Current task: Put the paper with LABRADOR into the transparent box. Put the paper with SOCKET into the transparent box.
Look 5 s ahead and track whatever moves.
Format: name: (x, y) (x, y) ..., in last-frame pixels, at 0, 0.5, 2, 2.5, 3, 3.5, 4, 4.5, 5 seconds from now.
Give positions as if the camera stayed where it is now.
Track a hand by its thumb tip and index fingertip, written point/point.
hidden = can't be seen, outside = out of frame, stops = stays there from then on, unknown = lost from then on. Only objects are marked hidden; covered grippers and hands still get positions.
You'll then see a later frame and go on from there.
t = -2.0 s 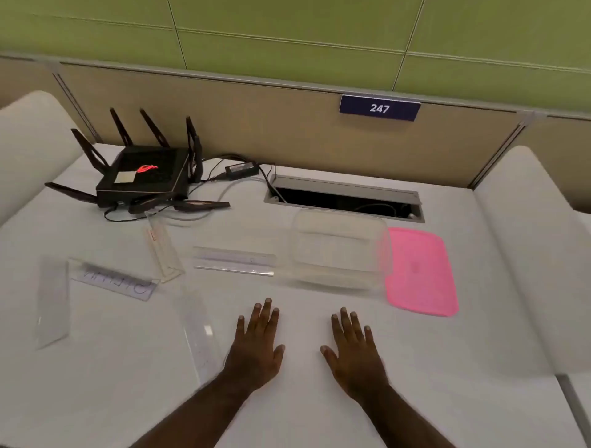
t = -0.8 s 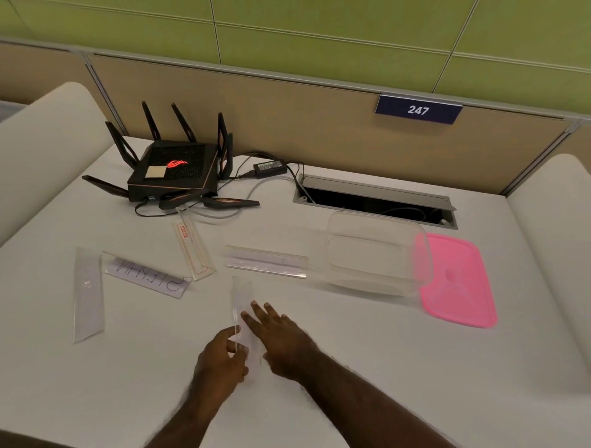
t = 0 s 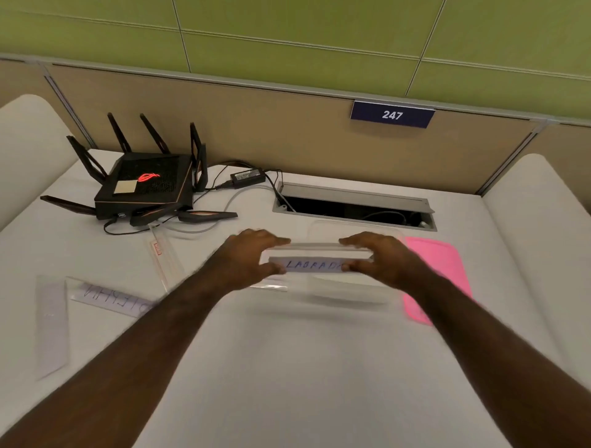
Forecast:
LABRADOR paper in clear holder: (316, 261) (354, 248) (352, 259) stops
SOCKET paper in clear holder: (268, 284) (268, 284) (246, 273) (248, 246) (301, 197) (370, 235) (354, 267) (352, 276) (351, 275)
left hand: (284, 268)/(287, 237) (331, 250)/(326, 232) (219, 279)/(226, 266) (217, 246)/(220, 245) (298, 224)/(302, 218) (332, 228)/(331, 213) (322, 271)/(321, 254) (332, 260)/(329, 255) (238, 262)/(236, 242)
right hand: (343, 266)/(341, 241) (373, 252)/(377, 238) (274, 288)/(276, 274) (269, 221)/(264, 215) (310, 239)/(298, 232) (386, 254)/(385, 248) (372, 275)/(377, 257) (363, 276)/(374, 263) (297, 242)/(298, 217)

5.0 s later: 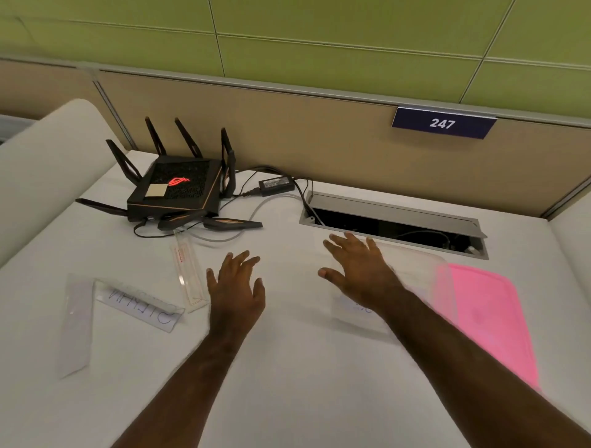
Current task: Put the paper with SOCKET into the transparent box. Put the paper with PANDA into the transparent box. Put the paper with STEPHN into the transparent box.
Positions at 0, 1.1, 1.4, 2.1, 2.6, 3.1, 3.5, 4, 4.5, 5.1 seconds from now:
PANDA paper in clear holder: (188, 272) (194, 276) (212, 293) (359, 265) (402, 278) (393, 280) (358, 279) stops
STEPHN paper in clear holder: (139, 306) (139, 306) (139, 306) (139, 306) (139, 306) (139, 306) (139, 306) (139, 306) (139, 306) (220, 307)
left hand: (257, 281)/(256, 259) (173, 295)/(181, 289) (185, 296)/(198, 292) (321, 275)/(322, 243) (353, 281)/(350, 263) (355, 273)/(353, 261) (296, 271)/(298, 254) (163, 318)/(145, 295) (154, 301)/(137, 302) (194, 319)/(203, 305)
right hand: (321, 267)/(325, 237) (230, 310)/(204, 273) (255, 298)/(239, 261) (395, 282)/(389, 249) (423, 292)/(430, 269) (411, 290)/(421, 279) (360, 264)/(357, 245) (210, 322)/(211, 284) (169, 340)/(165, 303) (245, 319)/(221, 283)

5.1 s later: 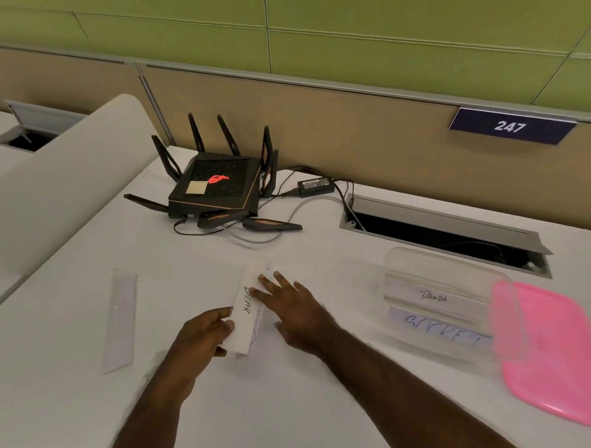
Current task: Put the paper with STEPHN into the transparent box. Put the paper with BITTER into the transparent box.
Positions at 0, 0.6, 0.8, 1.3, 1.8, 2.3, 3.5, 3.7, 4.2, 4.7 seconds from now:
STEPHN paper in clear holder: (248, 308) (355, 282) (406, 281) (429, 280) (426, 284) (435, 283) stops
BITTER paper in clear holder: (120, 321) (120, 321) (120, 321) (120, 321) (120, 321) (120, 321) (128, 324) (146, 330) (280, 303) (429, 294)
left hand: (229, 323)/(237, 309) (316, 284)/(317, 263) (363, 282)/(363, 251) (389, 277)/(384, 262) (396, 270)/(394, 253) (301, 293)/(290, 263) (97, 363)/(101, 352) (104, 362)/(115, 351) (259, 328)/(253, 289) (389, 287)/(382, 266)
right hand: (278, 322)/(255, 285) (399, 286)/(394, 253) (452, 292)/(449, 259) (466, 299)/(472, 276) (451, 289)/(458, 271) (373, 271)/(372, 238) (157, 363)/(127, 327) (192, 331)/(157, 303) (321, 310)/(313, 273) (456, 307)/(457, 281)

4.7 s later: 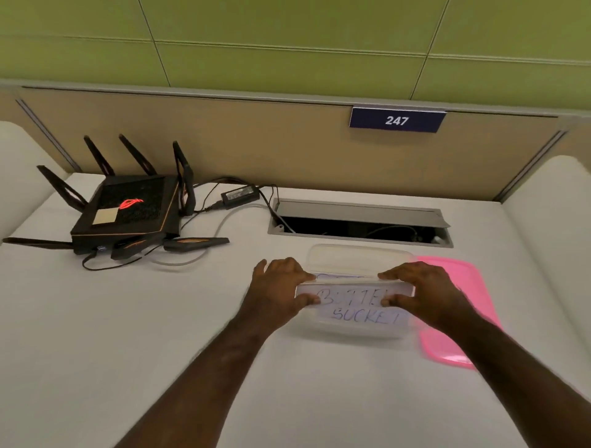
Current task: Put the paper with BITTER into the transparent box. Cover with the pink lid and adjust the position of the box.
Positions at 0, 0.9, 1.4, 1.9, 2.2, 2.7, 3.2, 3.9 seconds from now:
BITTER paper in clear holder: (354, 295) (380, 315) (380, 315) (380, 315) (380, 315) hidden hidden hidden
pink lid: (457, 311) (457, 311) (457, 311) (471, 309) (492, 296) (363, 286) stops
left hand: (319, 294)/(313, 273) (360, 286)/(357, 276) (436, 360)/(430, 342) (474, 371)/(475, 371) (481, 316)/(470, 315) (320, 292)/(309, 295) (320, 282)/(311, 257) (343, 270)/(322, 242)
right hand: (382, 302)/(382, 277) (445, 283)/(443, 271) (502, 354)/(516, 346) (542, 340)/(536, 338) (563, 281)/(554, 269) (407, 263)/(419, 258) (400, 261)/(416, 258) (406, 240)/(409, 260)

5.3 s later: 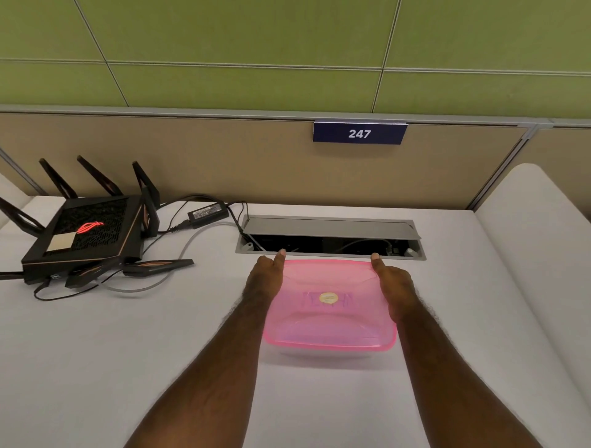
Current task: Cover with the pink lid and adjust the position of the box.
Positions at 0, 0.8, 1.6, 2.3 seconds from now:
left hand: (281, 249)/(273, 266) (377, 298)/(374, 271) (380, 297)/(371, 268) (267, 325)/(264, 341)
right hand: (376, 252)/(372, 278) (376, 253)/(372, 273) (379, 258)/(379, 272) (386, 329)/(385, 327)

